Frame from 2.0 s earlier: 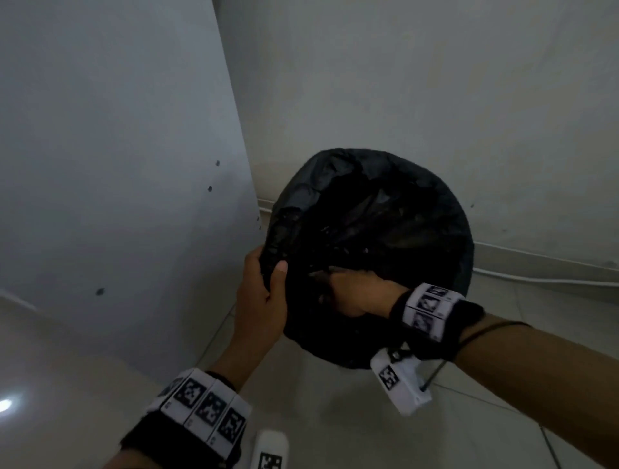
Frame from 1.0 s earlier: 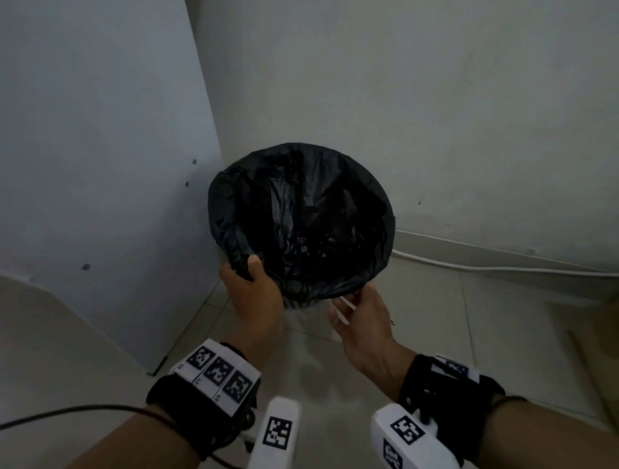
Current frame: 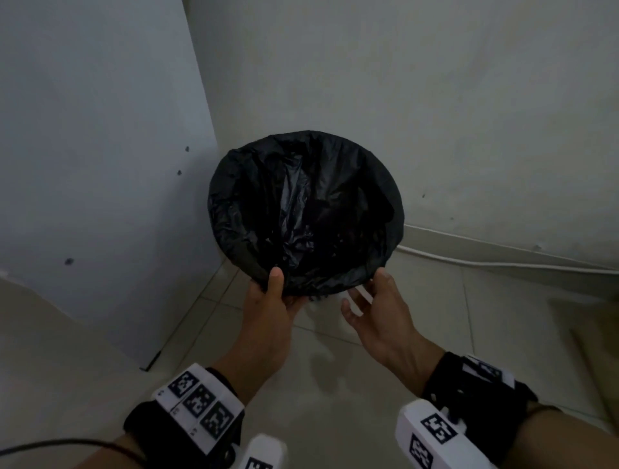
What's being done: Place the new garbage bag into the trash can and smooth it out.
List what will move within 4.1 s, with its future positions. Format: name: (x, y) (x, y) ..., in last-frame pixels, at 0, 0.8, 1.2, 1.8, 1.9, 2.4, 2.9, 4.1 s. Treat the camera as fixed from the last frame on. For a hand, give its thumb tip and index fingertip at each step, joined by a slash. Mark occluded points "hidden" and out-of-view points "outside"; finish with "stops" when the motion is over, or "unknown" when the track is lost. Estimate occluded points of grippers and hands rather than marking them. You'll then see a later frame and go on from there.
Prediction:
blue perforated trash can: (307, 226) (310, 228) (318, 229) (348, 224) (340, 224) (325, 259) (324, 253) (323, 251)
black garbage bag: (306, 213) (309, 217) (318, 217) (349, 213) (341, 211) (325, 209) stops
left hand: (277, 269)/(280, 257) (261, 268)/(265, 254) (263, 263)/(274, 257) (322, 273)/(305, 248) (309, 265)/(296, 245) (298, 246)/(298, 237) (344, 263)/(342, 256) (334, 275)/(341, 275)
right hand: (378, 265)/(362, 262) (357, 281)/(354, 276) (379, 265)/(364, 266) (379, 279)/(372, 276) (382, 275)/(376, 270) (371, 246)/(355, 246) (384, 264)/(371, 259) (377, 263)/(372, 257)

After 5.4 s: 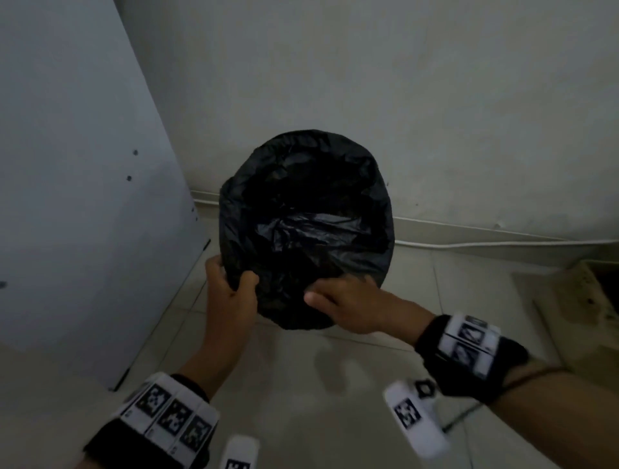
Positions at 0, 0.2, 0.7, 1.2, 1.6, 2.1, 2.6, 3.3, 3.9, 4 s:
blue perforated trash can: (306, 237) (318, 250) (315, 249) (298, 242) (272, 223) (266, 224) (268, 224) (288, 223) (284, 219) (271, 223)
black garbage bag: (307, 228) (320, 242) (317, 242) (306, 234) (271, 211) (267, 204) (265, 204) (286, 206) (283, 206) (269, 211)
left hand: (252, 271)/(240, 258) (264, 262)/(253, 262) (255, 263)/(250, 256) (237, 259)/(234, 251) (207, 238)/(203, 235) (201, 224)/(206, 238) (250, 258)/(244, 245) (280, 265)/(273, 247) (286, 263)/(275, 251) (289, 267)/(278, 256)
right hand: (306, 292)/(309, 301) (306, 307)/(303, 311) (306, 303)/(308, 275) (302, 293)/(298, 275) (285, 251)/(287, 261) (298, 259)/(292, 256) (321, 244)/(313, 254) (324, 259)/(324, 258) (311, 271)/(310, 265) (305, 274)/(301, 264)

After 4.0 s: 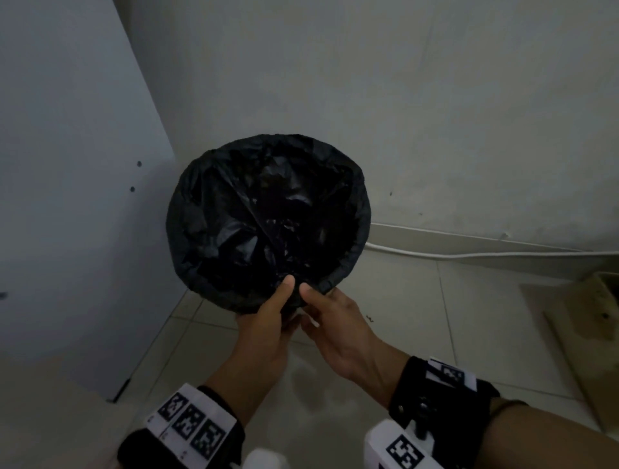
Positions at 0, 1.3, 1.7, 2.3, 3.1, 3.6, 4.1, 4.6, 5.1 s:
blue perforated trash can: (271, 234) (282, 256) (280, 257) (281, 257) (281, 253) (283, 251) (290, 226) (275, 223) (284, 227)
black garbage bag: (269, 222) (281, 215) (279, 214) (280, 214) (280, 213) (280, 210) (289, 206) (275, 211) (283, 217)
left hand: (289, 279)/(278, 268) (307, 281)/(304, 271) (309, 276)/(317, 278) (308, 273)/(311, 271) (306, 267)/(313, 266) (271, 242)/(271, 250) (276, 255)/(252, 244) (277, 277)/(251, 269) (271, 289)/(255, 268)
right hand: (305, 287)/(300, 276) (319, 266)/(319, 267) (315, 280)/(319, 266) (319, 276)/(315, 275) (317, 277)/(316, 274) (319, 266)/(316, 276) (326, 253)/(315, 256) (309, 274)/(306, 281) (284, 308)/(281, 325)

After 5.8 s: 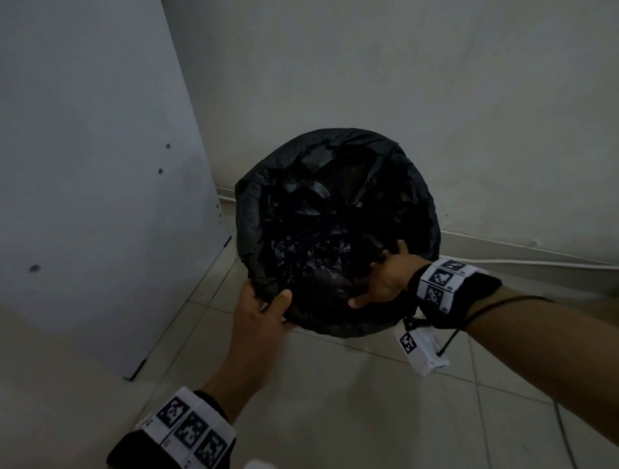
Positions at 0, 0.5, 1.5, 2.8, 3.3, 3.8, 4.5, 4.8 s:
blue perforated trash can: (337, 239) (337, 252) (350, 256) (306, 219) (314, 222) (313, 226) (311, 252) (291, 243)
black garbage bag: (338, 231) (341, 247) (355, 249) (306, 203) (312, 203) (310, 204) (307, 210) (287, 211)
left hand: (289, 286)/(277, 264) (280, 296)/(266, 264) (278, 292)/(265, 270) (290, 256)/(291, 251) (292, 260)/(285, 245) (299, 256)/(300, 252) (272, 243)/(269, 234) (294, 245)/(286, 246)
right hand: (350, 303)/(358, 267) (328, 224)/(327, 198) (309, 301)/(302, 243) (357, 250)/(349, 244) (355, 245)/(358, 251) (365, 240)/(353, 240) (368, 234)/(354, 244) (314, 255)/(300, 273)

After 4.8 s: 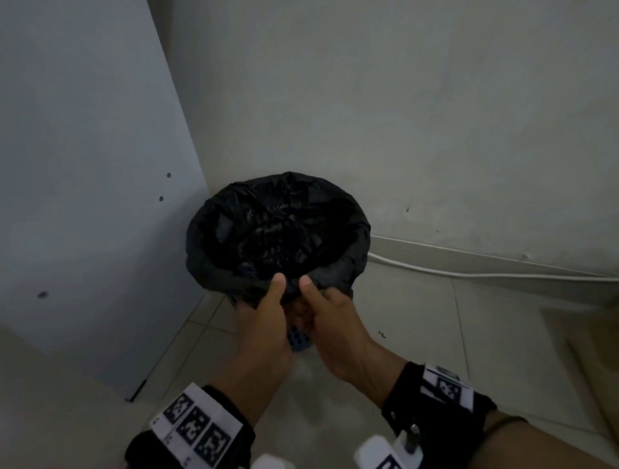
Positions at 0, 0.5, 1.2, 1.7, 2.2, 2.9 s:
blue perforated trash can: (282, 266) (272, 273) (271, 274) (274, 270) (271, 270) (266, 247)
black garbage bag: (279, 236) (268, 235) (268, 235) (268, 233) (264, 232) (266, 219)
left hand: (285, 269)/(279, 269) (263, 280)/(271, 275) (334, 291)/(343, 285) (248, 275)/(245, 276) (254, 275)/(236, 271) (215, 251)/(220, 250)
right hand: (304, 278)/(292, 294) (322, 298)/(326, 295) (342, 288)/(339, 282) (338, 272)/(338, 276) (334, 239)/(323, 243) (332, 232)/(326, 226)

